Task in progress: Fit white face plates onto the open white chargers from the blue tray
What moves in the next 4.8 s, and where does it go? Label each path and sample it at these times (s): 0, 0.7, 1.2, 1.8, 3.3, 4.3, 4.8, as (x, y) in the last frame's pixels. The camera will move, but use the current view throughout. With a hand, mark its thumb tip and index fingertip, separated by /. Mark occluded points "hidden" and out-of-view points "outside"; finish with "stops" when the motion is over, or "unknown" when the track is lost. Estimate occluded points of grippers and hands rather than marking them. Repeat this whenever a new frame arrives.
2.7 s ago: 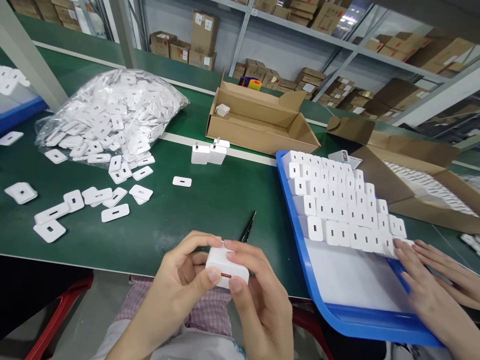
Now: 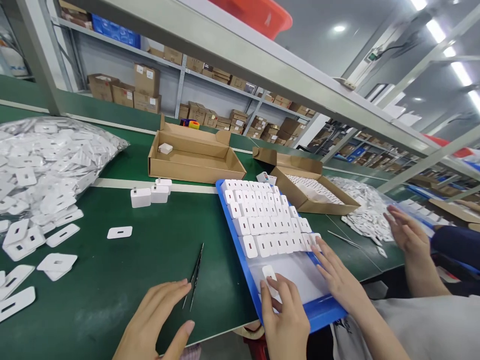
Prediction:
white USB charger: (269, 280) (259, 268) (248, 272) (242, 274) stops
white USB charger: (140, 198) (140, 198) (140, 198) (123, 208) (152, 317) (175, 331) (175, 317)
white slotted face plate: (119, 232) (119, 232) (119, 232) (119, 232) (139, 284) (163, 287) (177, 302)
right hand: (324, 262)/(302, 249) (257, 275)/(256, 272) (243, 275)/(249, 262) (125, 202)/(126, 183) (158, 312)/(138, 293) (166, 299)/(169, 297) (187, 308)/(174, 299)

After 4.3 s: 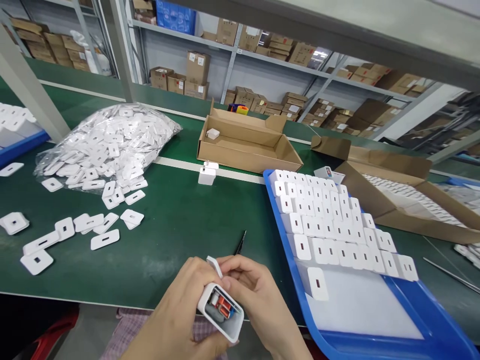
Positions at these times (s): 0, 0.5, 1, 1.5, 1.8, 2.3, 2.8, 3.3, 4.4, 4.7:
white USB charger: (221, 310) (220, 297) (216, 297) (215, 299) (208, 298) (207, 300) (209, 306) (208, 302) (362, 319) (351, 306)
white slotted face plate: (215, 266) (228, 284) (223, 283) (217, 286) (214, 292) (206, 308) (209, 315) (209, 306) (376, 324) (360, 308)
left hand: (221, 314)/(226, 302) (229, 301)/(225, 294) (220, 306)/(221, 291) (222, 309)/(221, 293) (223, 305)/(217, 294) (195, 295)/(209, 289) (198, 307)/(211, 297) (204, 279)/(203, 304) (232, 313)/(243, 310) (226, 299)/(237, 305)
right hand: (218, 278)/(219, 277) (238, 294)/(227, 280) (238, 299)/(225, 287) (235, 302)/(219, 293) (228, 309)/(212, 301) (229, 302)/(224, 267) (217, 307)/(206, 288) (213, 312)/(212, 290) (369, 320)/(380, 326) unknown

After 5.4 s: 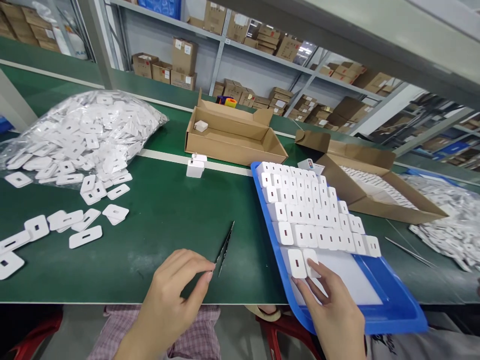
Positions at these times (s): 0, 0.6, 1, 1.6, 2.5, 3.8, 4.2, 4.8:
white USB charger: (194, 169) (194, 169) (194, 169) (192, 175) (79, 278) (196, 293) (189, 282) (204, 286)
white slotted face plate: (115, 213) (115, 213) (115, 213) (115, 213) (121, 201) (209, 291) (216, 285) (228, 274)
left hand: (202, 268)/(214, 274) (196, 263)/(207, 268) (186, 258)/(195, 261) (154, 249)/(164, 247) (114, 275)/(84, 235) (180, 276)/(213, 276) (191, 276)/(207, 265) (223, 322)/(212, 276)
right hand: (298, 275)/(306, 263) (296, 273)/(303, 260) (306, 284)/(319, 260) (186, 175)/(185, 166) (125, 206)/(119, 210) (196, 295)/(192, 292) (199, 278)/(197, 295) (231, 271)/(226, 268)

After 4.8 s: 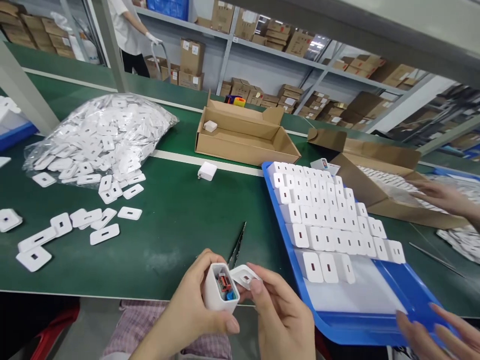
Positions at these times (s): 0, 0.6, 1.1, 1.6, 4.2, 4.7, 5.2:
white USB charger: (221, 288) (208, 292) (206, 301) (205, 305) hidden hidden (263, 301)
white slotted face plate: (244, 277) (219, 275) (219, 286) (218, 287) hidden hidden hidden
left hand: (243, 327)/(227, 278) (232, 304)/(230, 290) (226, 310)/(214, 275) (222, 315)/(213, 274) unknown
right hand: (248, 275)/(241, 271) (230, 276)/(216, 269) (228, 290)/(217, 281) (227, 298)/(214, 284) unknown

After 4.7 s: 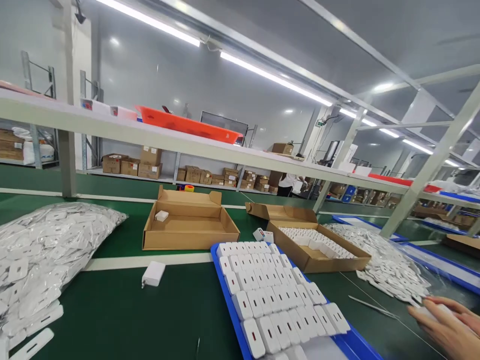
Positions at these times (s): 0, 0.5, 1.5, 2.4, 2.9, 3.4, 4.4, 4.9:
white USB charger: hidden outside outside (302, 359) (300, 357) (272, 354) stops
white USB charger: (154, 273) (154, 273) (154, 273) (154, 273) (154, 273) (154, 273) outside outside
white slotted face plate: hidden hidden hidden (303, 357) (301, 355) (273, 355) stops

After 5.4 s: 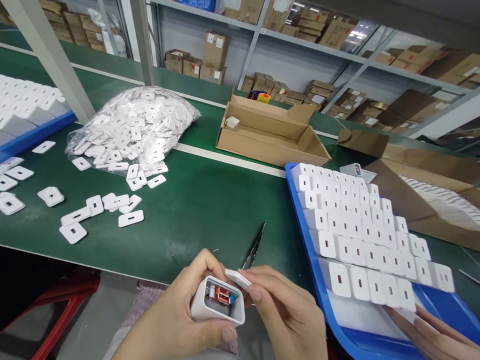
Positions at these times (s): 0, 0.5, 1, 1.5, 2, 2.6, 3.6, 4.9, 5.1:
white USB charger: (218, 302) (227, 304) (226, 304) (215, 298) (217, 300) (230, 283) (229, 263) (239, 286) (237, 288)
white slotted face plate: (239, 279) (239, 286) (237, 286) (223, 292) (216, 275) (235, 284) (231, 265) (241, 312) (239, 316)
black tweezers: (253, 247) (253, 247) (253, 247) (253, 247) (253, 247) (253, 247) (253, 247) (256, 236) (262, 238)
left hand: (236, 334)/(216, 289) (252, 336)/(223, 293) (250, 327)/(222, 290) (241, 312)/(222, 288) (222, 268)/(216, 276) (237, 271)/(236, 278) (228, 254)/(212, 252) (234, 296)/(208, 271) (231, 298)/(204, 271)
right hand: (247, 285)/(233, 279) (251, 290)/(240, 292) (252, 293)/(242, 296) (241, 303)/(225, 300) (213, 315)/(218, 281) (245, 310)/(233, 295) (238, 254)/(231, 264) (255, 248)/(258, 265) (264, 245)/(262, 268)

